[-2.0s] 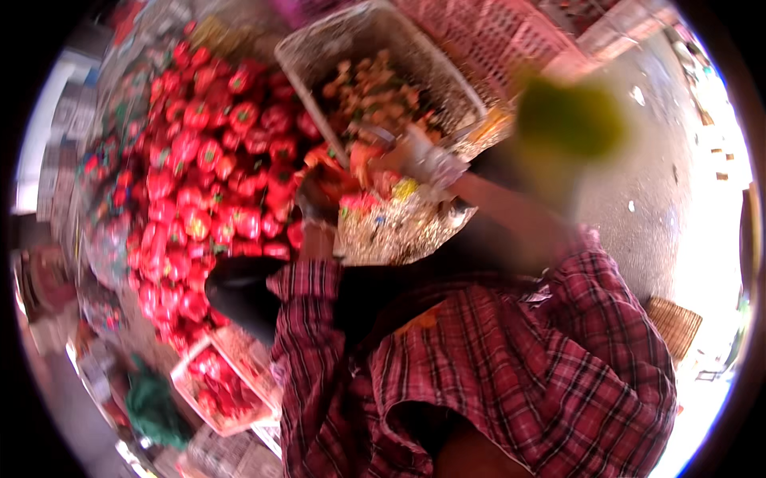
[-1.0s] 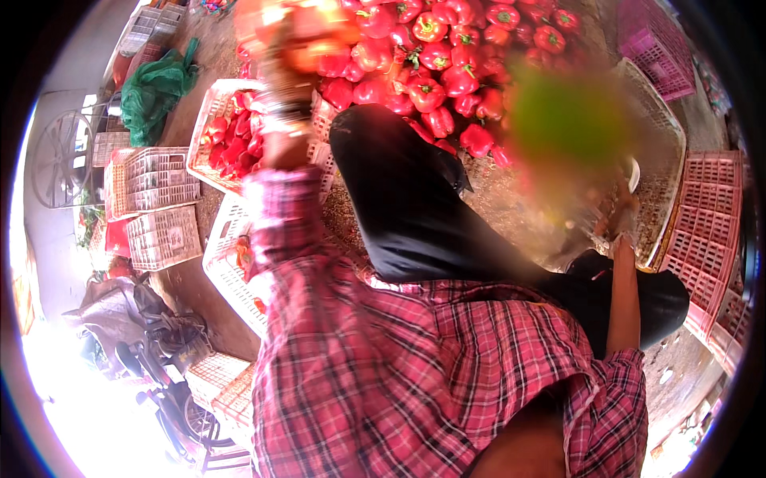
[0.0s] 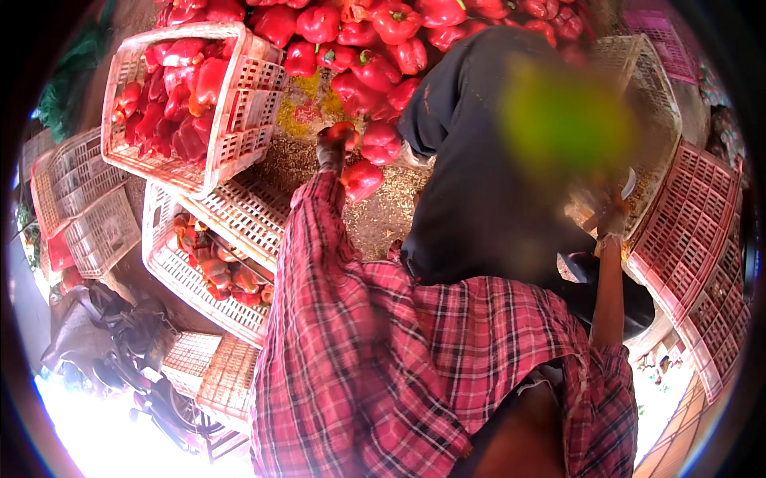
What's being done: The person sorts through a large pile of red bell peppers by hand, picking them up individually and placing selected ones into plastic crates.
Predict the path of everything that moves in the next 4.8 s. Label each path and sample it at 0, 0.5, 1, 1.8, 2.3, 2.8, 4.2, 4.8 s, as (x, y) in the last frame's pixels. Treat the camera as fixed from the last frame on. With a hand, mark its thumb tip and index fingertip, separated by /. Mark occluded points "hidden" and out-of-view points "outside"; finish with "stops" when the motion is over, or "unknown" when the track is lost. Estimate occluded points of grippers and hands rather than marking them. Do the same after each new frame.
curved knife: (627, 188) (671, 166) (646, 209) (661, 212) (671, 219) (643, 185) hidden hidden
red bell pepper: (343, 135) hidden (721, 272) (672, 281) (661, 269) (663, 243) hidden hidden
red bell pepper: (361, 179) (361, 179) hidden hidden hidden hidden (367, 169) (340, 145)
left hand: (349, 130)/(338, 128) outside/(597, 16) (699, 175)/(685, 183) (654, 211)/(637, 244) (647, 215)/(630, 215) (648, 199)/(644, 181) (367, 183)/(353, 154) (305, 138)/(309, 114)
right hand: (618, 191)/(608, 178) (660, 186)/(654, 164) (642, 215)/(645, 203) (640, 230)/(656, 195) (667, 222)/(658, 198) (624, 197)/(623, 184) (619, 210)/(612, 209) (646, 201)/(635, 196)

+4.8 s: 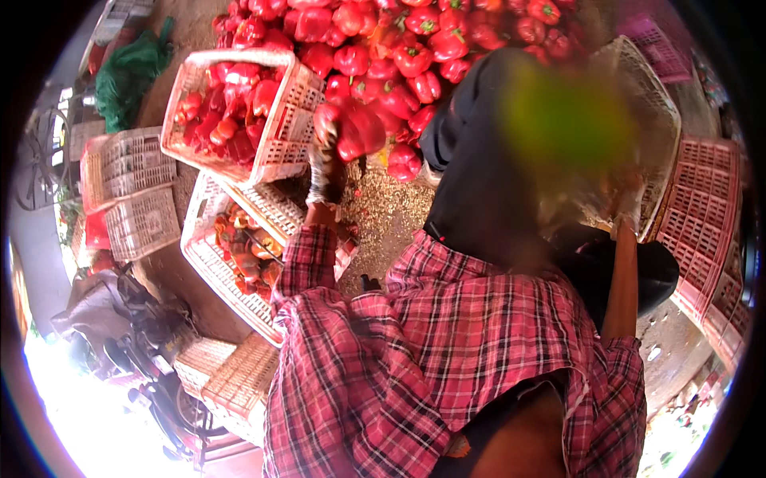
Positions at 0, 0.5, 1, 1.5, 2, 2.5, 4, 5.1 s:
curved knife: hidden (685, 143) (631, 169) (631, 152) (653, 168) (609, 157) hidden (533, 163)
red bell pepper: (352, 129) (669, 120) (601, 116) (604, 145) (608, 137) (600, 155) (157, 64) hidden
left hand: (330, 128)/(335, 119) (676, 159)/(664, 99) (605, 101)/(594, 102) (607, 146)/(604, 129) (608, 123)/(607, 123) (593, 127)/(600, 145) (127, 76)/(147, 50) (236, 113)/(212, 129)
right hand: (624, 156)/(613, 156) (684, 157)/(662, 156) (624, 175)/(617, 163) (604, 154)/(616, 135) (639, 164)/(640, 152) (597, 183)/(597, 157) (612, 91)/(599, 74) (535, 129)/(536, 139)

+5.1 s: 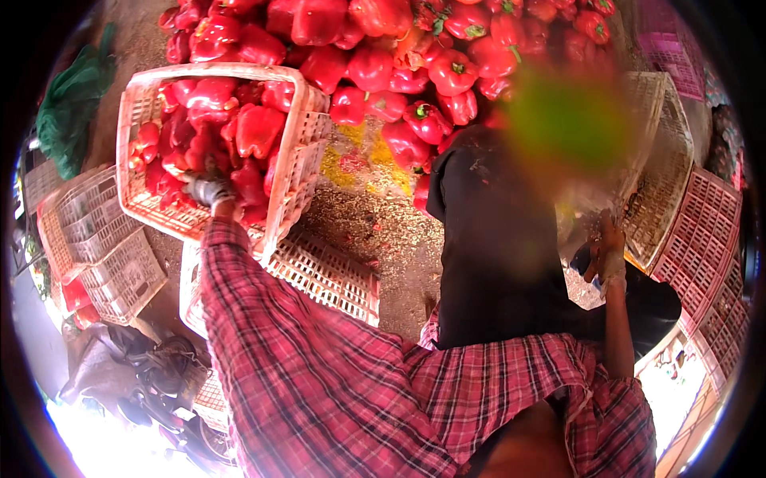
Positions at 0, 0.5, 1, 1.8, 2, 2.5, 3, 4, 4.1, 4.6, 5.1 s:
curved knife: (595, 245) (600, 259) (603, 273) (715, 184) (702, 208) (697, 215) (695, 219) (673, 192) (673, 196) (669, 208) (674, 219)
red bell pepper: (385, 105) (385, 105) (417, 103) (689, 164) (676, 187) (651, 178) (665, 199) hidden hidden hidden hidden
long red bell pepper: hidden hidden hidden hidden hidden hidden hidden (675, 191) (676, 198) (669, 204) (672, 219)
left hand: (212, 153)/(182, 178) (236, 141)/(216, 135) (436, 107)/(405, 106) (681, 182)/(708, 152) (672, 207)/(684, 171) (660, 207)/(658, 178) (672, 227)/(675, 208) (695, 189)/(693, 183) (695, 197)/(693, 193) (669, 214)/(666, 215) (676, 222)/(669, 234)
right hand: (606, 213)/(598, 213) (604, 246)/(595, 229) (604, 230)/(596, 227) (711, 193)/(698, 198) (699, 217)/(689, 212) (694, 219)/(688, 210) (692, 221)/(689, 205) (659, 205)/(664, 187) (661, 207)/(666, 190) (650, 216)/(652, 210) (675, 225)/(661, 212)

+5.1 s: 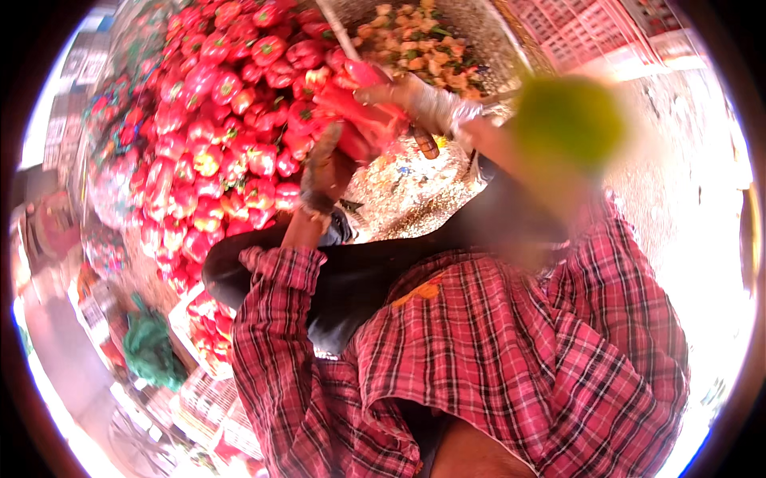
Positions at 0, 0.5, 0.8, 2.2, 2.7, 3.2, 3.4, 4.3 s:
curved knife: (389, 84) hidden hidden (407, 164) (264, 96) (373, 84) (373, 77) (366, 127)
long red bell pepper: (357, 110) (201, 205) (200, 365) hidden hidden hidden hidden hidden
red bell pepper: hidden hidden hidden (226, 243) (235, 117) (342, 113) (351, 121) (326, 141)
left hand: (333, 124)/(357, 130) (208, 214)/(211, 200) (198, 367)/(195, 359) (260, 259)/(252, 261) (252, 138)/(195, 122) (331, 117)/(323, 103) (332, 118)/(345, 106) (289, 135)/(325, 129)
right hand: (372, 100)/(382, 100) (315, 140)/(314, 137) (381, 125)/(389, 138) (375, 145)/(376, 121) (283, 131)/(277, 117) (351, 118)/(361, 87) (356, 110)/(360, 91) (369, 138)/(357, 127)

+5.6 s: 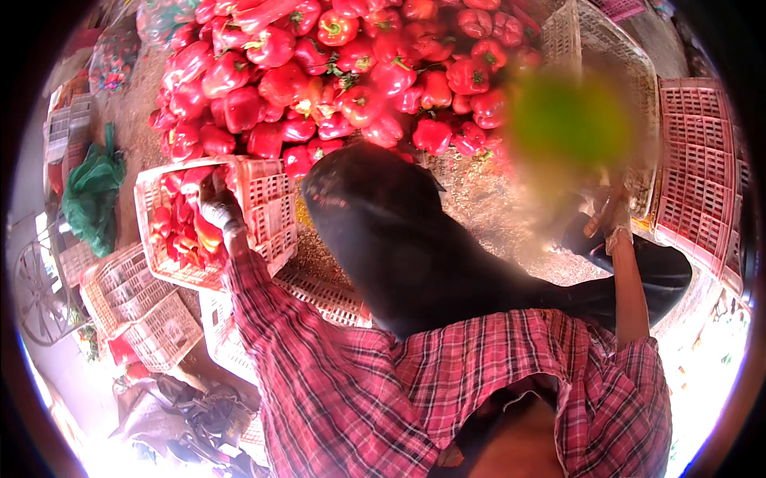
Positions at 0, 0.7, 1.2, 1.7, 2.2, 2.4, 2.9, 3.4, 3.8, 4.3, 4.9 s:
curved knife: (601, 209) (558, 121) (575, 89) (624, 149) (656, 180) (639, 181) (620, 165) (626, 171) (624, 165) (642, 159) (632, 149)
red bell pepper: hidden (391, 57) (588, 70) (615, 161) (630, 207) (621, 181) (612, 170) (612, 173) (608, 169) (603, 167) (603, 147)
left hand: (227, 167)/(226, 162) (406, 72)/(374, 47) (590, 108)/(573, 31) (622, 180)/(619, 148) (633, 219)/(634, 183) (627, 204)/(628, 161) (587, 192)/(619, 156) (614, 170)/(606, 161) (611, 176)/(601, 157) (597, 188)/(603, 159) (605, 141)/(602, 138)
right hand: (615, 177)/(605, 173) (560, 137)/(554, 109) (566, 120)/(570, 103) (611, 177)/(617, 146) (655, 195)/(634, 167) (650, 175)/(626, 157) (606, 191)/(599, 180) (611, 190)/(609, 168) (608, 184)/(609, 166) (638, 161)/(621, 148) (610, 160)/(605, 149)

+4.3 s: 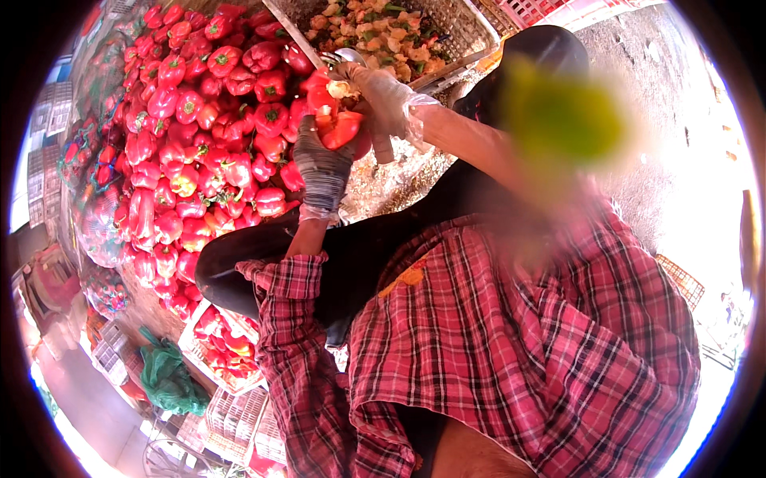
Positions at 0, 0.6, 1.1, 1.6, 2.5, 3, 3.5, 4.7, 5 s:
curved knife: (352, 57) (362, 48) (373, 36) (369, 85) (364, 153) (326, 146) (288, 140) (341, 210) (371, 62)
red bell pepper: (334, 115) (315, 105) (300, 140) (179, 259) hidden hidden hidden hidden hidden
red bell pepper: hidden hidden hidden hidden (135, 220) (162, 210) (274, 149) (314, 133) (316, 140)
left hand: (352, 132)/(324, 112) (277, 127)/(300, 105) (298, 152)/(299, 140) (184, 277)/(183, 271) (153, 229)/(131, 220) (148, 220)/(149, 214) (250, 151)/(260, 132) (303, 158)/(312, 142) (291, 141)/(290, 131)
right hand: (333, 76)/(331, 78) (343, 93)/(346, 82) (350, 78)/(359, 87) (296, 160)/(306, 153) (340, 118)/(349, 134) (289, 167)/(282, 160) (290, 166)/(306, 159) (335, 193)/(328, 192) (367, 122)/(358, 104)

